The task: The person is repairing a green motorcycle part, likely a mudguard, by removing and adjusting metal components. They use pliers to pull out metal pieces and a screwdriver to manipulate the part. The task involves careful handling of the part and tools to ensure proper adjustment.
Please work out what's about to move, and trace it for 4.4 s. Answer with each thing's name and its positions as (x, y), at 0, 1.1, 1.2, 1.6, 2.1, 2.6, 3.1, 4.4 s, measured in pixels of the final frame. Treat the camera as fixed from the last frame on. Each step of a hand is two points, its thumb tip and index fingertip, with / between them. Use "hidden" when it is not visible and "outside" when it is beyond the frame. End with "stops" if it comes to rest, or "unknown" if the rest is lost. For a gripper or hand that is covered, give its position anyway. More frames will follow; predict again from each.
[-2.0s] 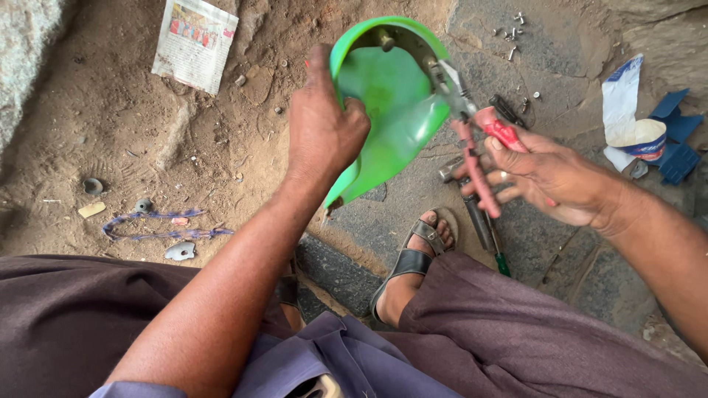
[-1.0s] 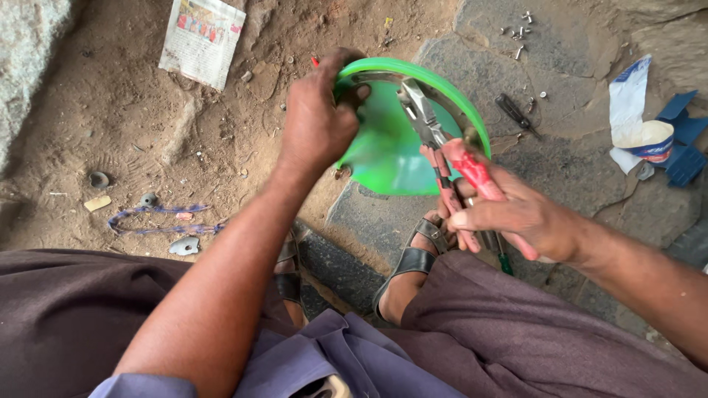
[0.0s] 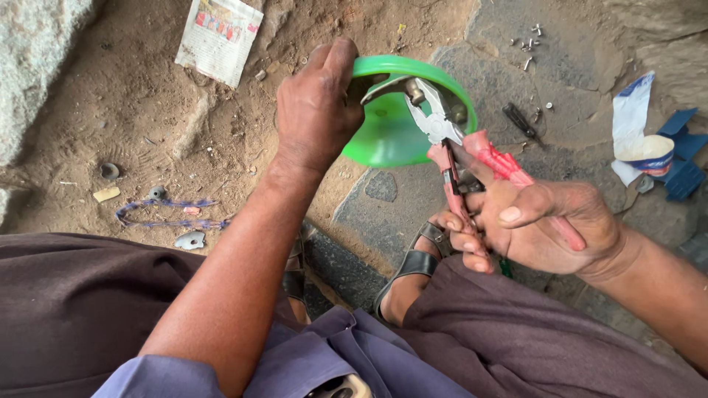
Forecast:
green plastic seat shell: (400, 113) (419, 100) (424, 98) (433, 90) (431, 86) (415, 97) (418, 101) (418, 138)
red-handled pliers: (456, 149) (469, 127) (472, 120) (490, 110) (483, 109) (488, 111) (487, 107) (442, 154)
left hand: (366, 75)/(346, 64) (349, 69)/(356, 71) (353, 72)/(358, 71) (351, 85)/(362, 63) (341, 101)/(358, 65) (351, 85)/(361, 73) (369, 97)/(368, 88) (351, 94)/(359, 84)
right hand: (518, 212)/(432, 153) (500, 164)/(443, 135) (504, 157)/(446, 131) (534, 141)/(464, 116) (527, 138)/(457, 117) (479, 148)/(499, 104) (483, 149)/(491, 110) (438, 199)/(432, 195)

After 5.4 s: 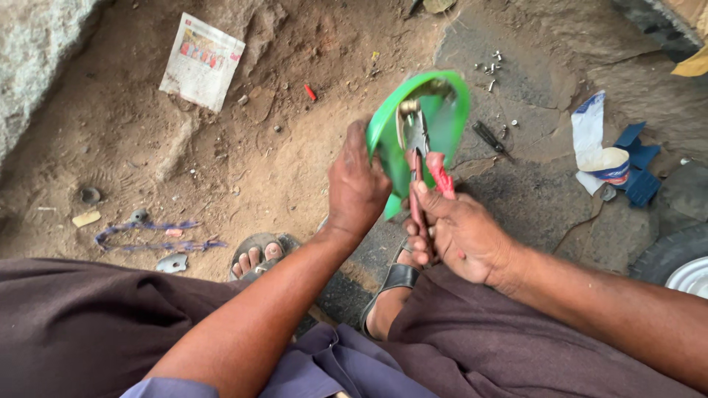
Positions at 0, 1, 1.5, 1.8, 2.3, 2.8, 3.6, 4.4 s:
green plastic seat shell: (418, 133) (430, 142) (402, 141) (407, 142) (427, 131) (425, 123) (414, 133) (418, 133)
red-handled pliers: (425, 164) (440, 180) (420, 182) (425, 163) (448, 162) (438, 167) (421, 176) (397, 195)
left hand: (377, 151)/(369, 118) (383, 175)/(385, 112) (367, 129)/(369, 99) (381, 128)/(388, 89) (391, 138)/(404, 69) (382, 135)/(395, 79) (375, 82)/(380, 81) (372, 88)/(380, 81)
right hand: (424, 187)/(413, 207) (434, 213)/(439, 221) (438, 211)/(420, 188) (470, 181)/(415, 168) (420, 190)/(399, 186) unknown

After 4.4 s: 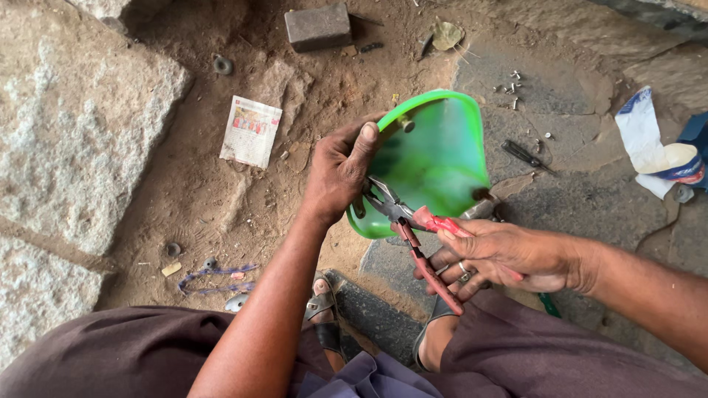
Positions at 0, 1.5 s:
green plastic seat shell: (426, 164) (442, 188)
red-handled pliers: (412, 223) (429, 228)
left hand: (375, 129)/(386, 119) (411, 155)/(407, 157)
right hand: (453, 241)/(417, 222) (478, 251)/(420, 240)

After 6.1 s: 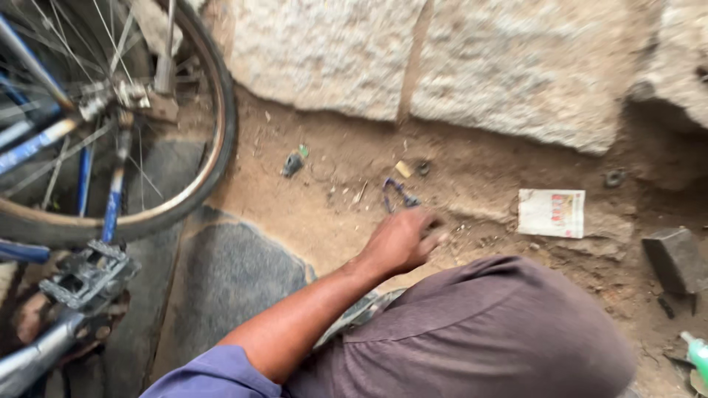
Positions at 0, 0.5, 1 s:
left hand: (446, 235)/(444, 222) outside outside

